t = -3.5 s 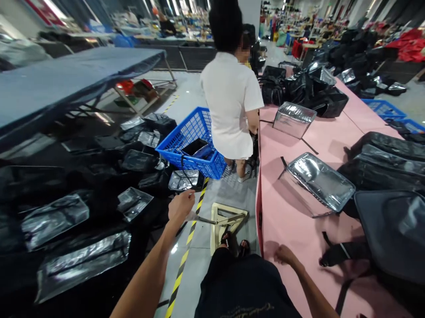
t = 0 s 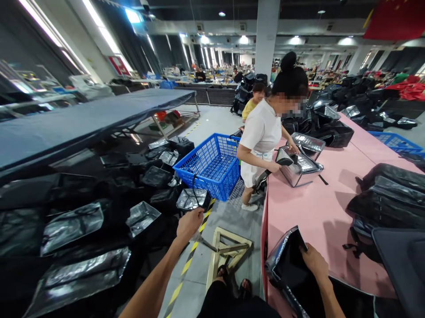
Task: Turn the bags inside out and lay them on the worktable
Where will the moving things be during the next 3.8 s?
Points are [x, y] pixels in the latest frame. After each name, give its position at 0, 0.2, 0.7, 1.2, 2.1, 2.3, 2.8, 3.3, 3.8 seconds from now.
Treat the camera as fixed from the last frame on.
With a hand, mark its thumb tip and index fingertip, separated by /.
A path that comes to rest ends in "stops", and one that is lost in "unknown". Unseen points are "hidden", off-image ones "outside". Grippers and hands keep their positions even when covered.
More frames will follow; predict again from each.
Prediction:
black insulated bag with silver foil lining: [297, 278] [295, 277] [291, 267] [280, 266] [279, 270] [282, 268] [288, 265] [273, 267] [218, 279]
left hand: [199, 214]/[202, 212] [201, 215]/[204, 213] [201, 215]/[205, 213] [205, 218]/[210, 216] [203, 216]/[207, 214] [205, 220]/[209, 219] unknown
right hand: [302, 246]/[302, 247] [301, 244]/[301, 246] [300, 238]/[300, 242] [288, 234]/[291, 240] [284, 234]/[286, 240] [286, 234]/[288, 238] [290, 231]/[290, 234] unknown

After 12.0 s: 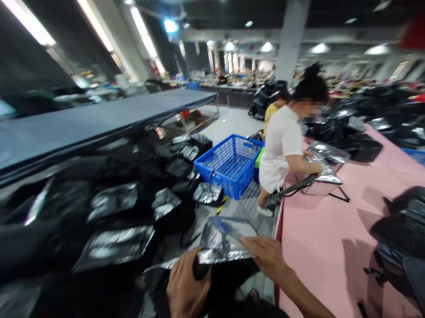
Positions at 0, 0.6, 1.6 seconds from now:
black insulated bag with silver foil lining: [212, 261] [214, 253] [204, 219]
left hand: [205, 264]/[201, 251] [207, 257]/[210, 237] [191, 226]/[195, 217]
right hand: [249, 250]/[239, 239] [236, 230]/[236, 223] [208, 197]/[218, 198]

